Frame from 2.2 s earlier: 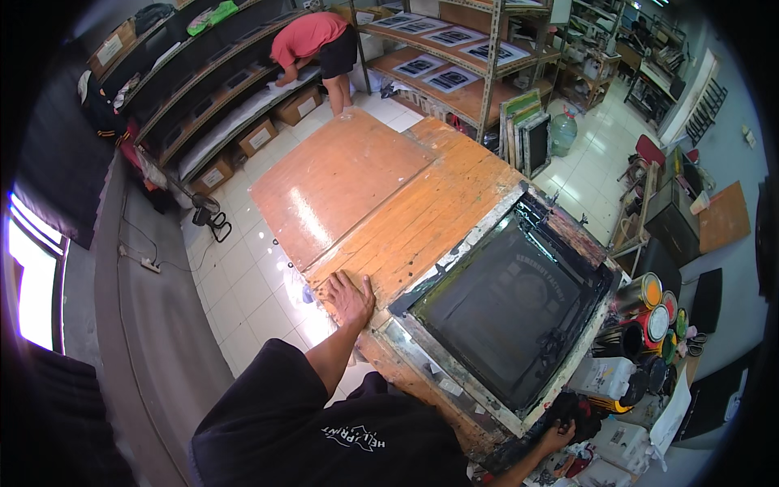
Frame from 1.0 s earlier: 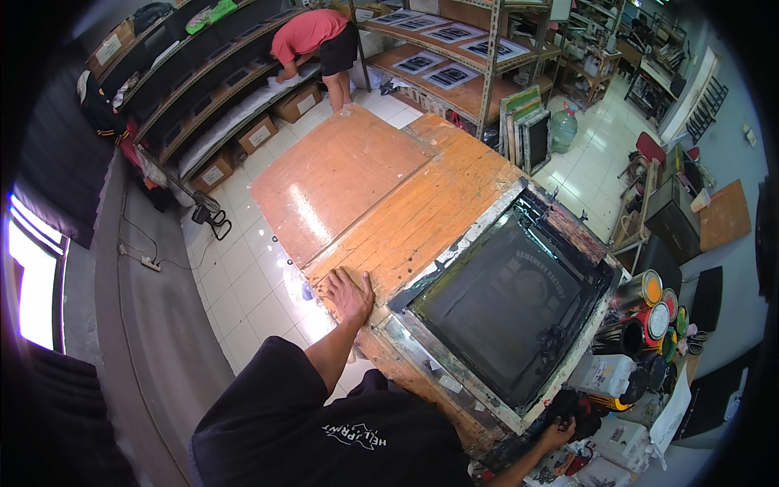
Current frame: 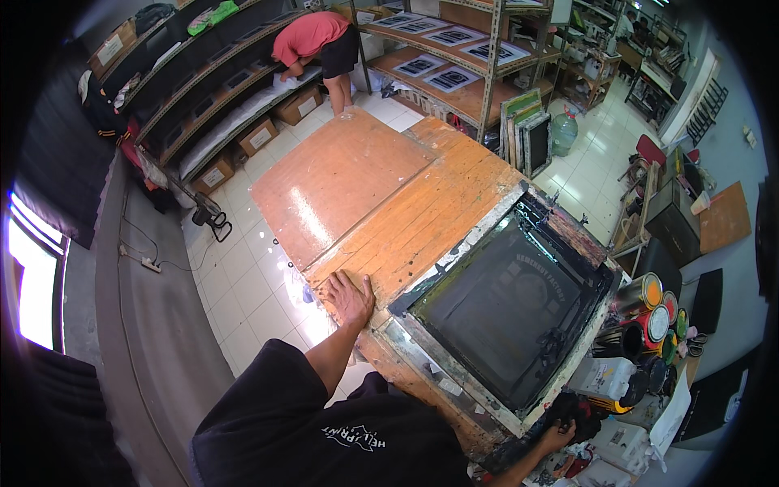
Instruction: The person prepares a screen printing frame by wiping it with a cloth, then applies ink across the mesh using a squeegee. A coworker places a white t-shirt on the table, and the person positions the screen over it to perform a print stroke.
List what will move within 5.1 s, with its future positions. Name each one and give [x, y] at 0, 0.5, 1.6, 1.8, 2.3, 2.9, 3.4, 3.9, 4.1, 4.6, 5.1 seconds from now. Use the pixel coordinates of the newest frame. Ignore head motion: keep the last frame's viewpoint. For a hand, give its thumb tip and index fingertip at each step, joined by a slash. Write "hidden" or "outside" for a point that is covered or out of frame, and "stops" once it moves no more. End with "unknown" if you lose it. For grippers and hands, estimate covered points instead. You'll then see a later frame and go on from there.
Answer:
right hand: [559, 422]/[573, 419] [558, 422]/[572, 420] [558, 423]/[573, 420] [558, 423]/[573, 420] [558, 422]/[572, 420] [559, 420]/[572, 416] [573, 421]/[580, 419] [597, 434]/[598, 431] [613, 428]/[615, 425] [544, 403]/[557, 399] [519, 350]/[529, 341]

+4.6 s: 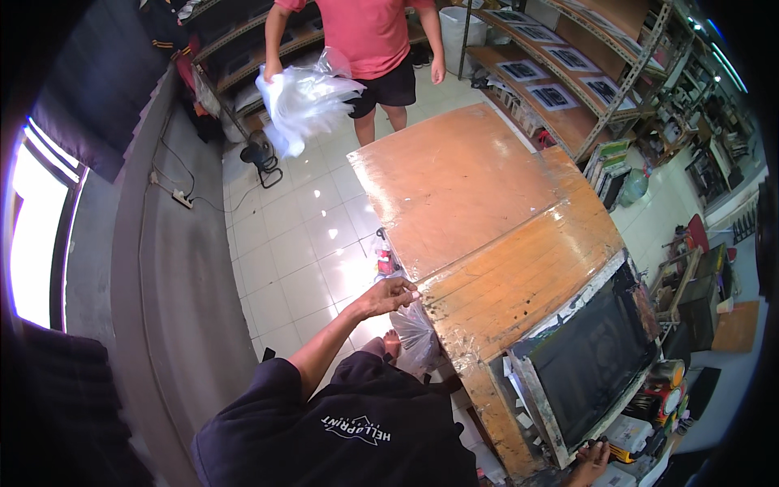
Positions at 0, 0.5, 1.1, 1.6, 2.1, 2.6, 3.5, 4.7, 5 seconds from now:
stack of clear plastic bags: [304, 105] [304, 105] [304, 105] [304, 105] [304, 105] [304, 105] [452, 169] [458, 182] [460, 184]
left hand: [418, 295]/[414, 293] [405, 285]/[401, 281] [389, 316]/[381, 311] [377, 268]/[376, 272] [389, 217]/[381, 214] [390, 128]/[373, 120] [394, 136]/[384, 121] [393, 138]/[387, 137] [391, 153]/[385, 153]
right hand: [598, 447]/[603, 445] [602, 406]/[606, 398] [617, 387]/[619, 375] [598, 392]/[600, 383] [574, 394]/[579, 385] [550, 377]/[538, 371] [510, 328]/[490, 321] [499, 363]/[484, 353] [490, 339]/[472, 333]

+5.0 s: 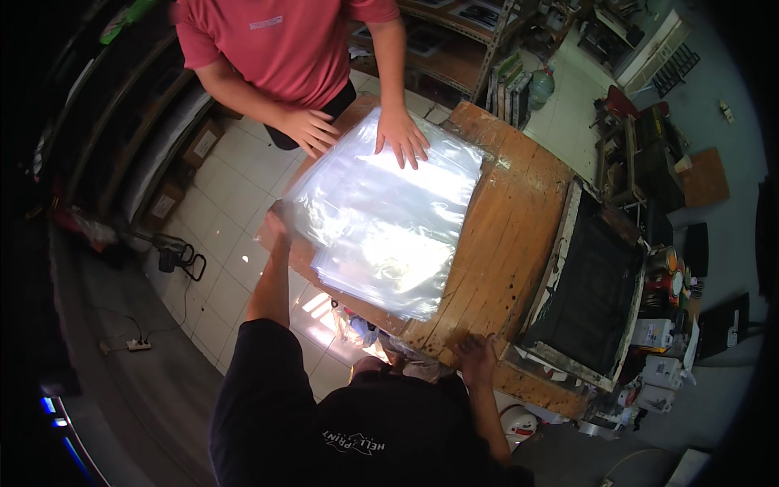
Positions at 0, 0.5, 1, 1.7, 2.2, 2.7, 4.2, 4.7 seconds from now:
stack of clear plastic bags: [387, 217] [390, 209] [409, 207] [395, 203] [371, 204] [388, 207] [403, 208] [406, 210]
left hand: [292, 203]/[286, 204] [400, 281]/[384, 252] [416, 252]/[401, 227] [306, 186]/[298, 184] [289, 220]/[276, 214] [403, 236]/[388, 212] [426, 256]/[407, 236] [328, 165]/[300, 164]
right hand: [493, 336]/[474, 339] [488, 322]/[466, 327] [505, 294]/[502, 288] [483, 237]/[493, 239] [455, 229]/[462, 232] [479, 244]/[479, 237] [502, 237]/[510, 234] [511, 244]/[518, 246]

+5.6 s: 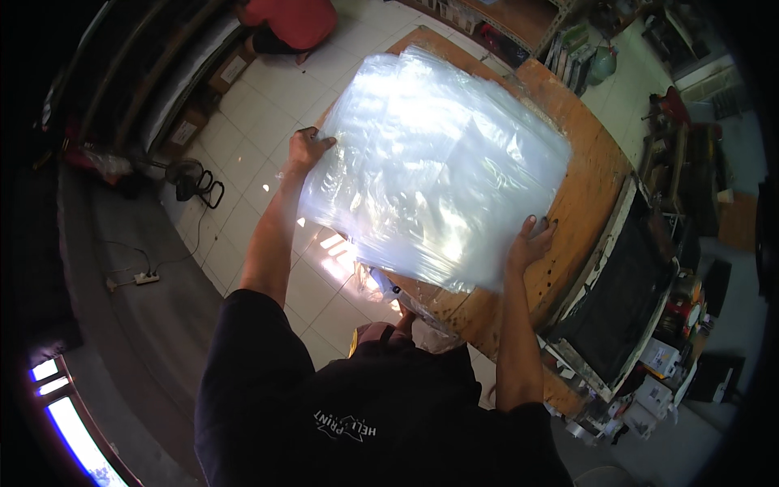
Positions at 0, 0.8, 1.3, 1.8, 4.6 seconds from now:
stack of clear plastic bags: [432, 170] [438, 155] [440, 159] [448, 163] [467, 167]
left hand: [333, 144]/[318, 137] [395, 167]/[381, 138] [493, 137]/[487, 96] [536, 143]/[538, 109] unknown
right hand: [529, 216]/[555, 222] [501, 201]/[534, 201] [538, 227]/[550, 222] [505, 309]/[517, 294] [618, 361]/[625, 350]

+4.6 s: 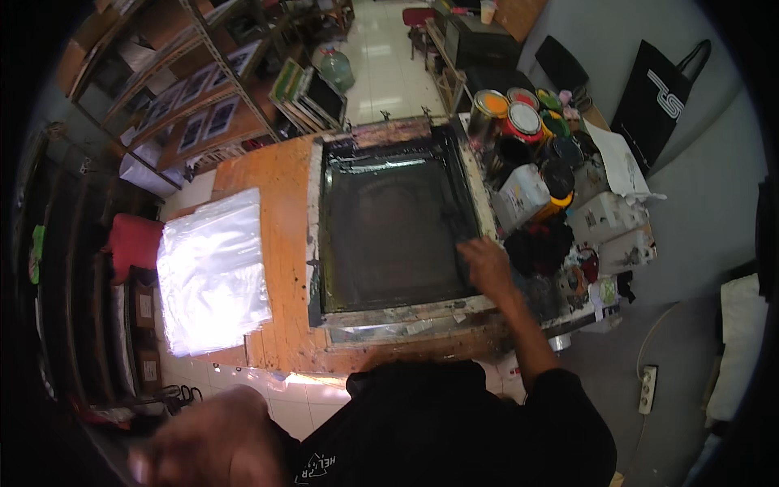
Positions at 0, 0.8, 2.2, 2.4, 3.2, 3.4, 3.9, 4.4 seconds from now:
small ink-stained wiping rag: [460, 231] [431, 163] [379, 249] [440, 229] [435, 200] stops
white plastic solvent jug: [521, 197] [521, 197] [521, 197] [521, 197] [513, 194] [520, 228] [517, 251] [529, 248]
left hand: outside [301, 339]/[283, 337] [304, 339]/[286, 337] [299, 339]/[284, 337] outside outside outside outside
right hand: [466, 260]/[454, 245] [442, 173]/[437, 170] [395, 258]/[382, 254] [450, 240]/[441, 232] [513, 200]/[553, 181] [515, 223]/[532, 182] [496, 252]/[493, 211] [522, 239]/[533, 195]

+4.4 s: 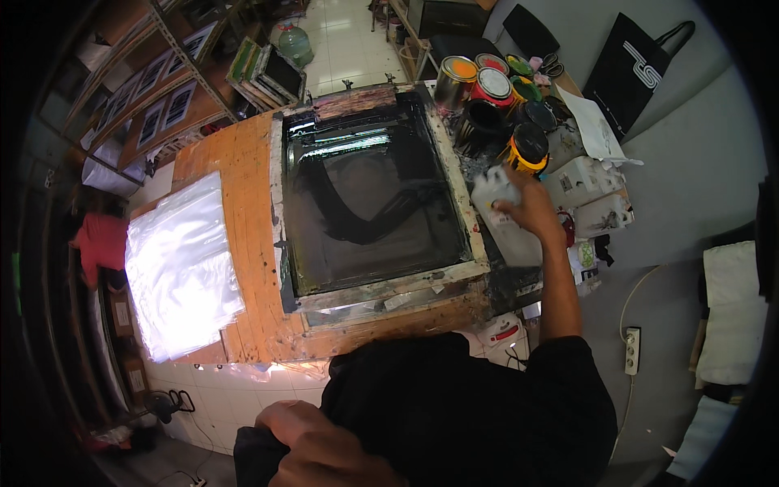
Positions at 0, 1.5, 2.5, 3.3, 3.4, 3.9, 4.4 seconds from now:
small ink-stained wiping rag: [411, 164] [342, 191] [353, 209] [402, 176] [389, 176] [402, 207] [411, 209]
white plastic solvent jug: [506, 214] [497, 159] stops
left hand: outside [270, 310]/[254, 312] [271, 310]/[253, 312] [273, 306]/[255, 308] stops
right hand: [499, 205]/[508, 161] [356, 205]/[349, 200] [367, 220]/[358, 215] [415, 180]/[412, 173] [401, 175]/[400, 170] [411, 203]/[414, 200] [417, 203]/[415, 199]

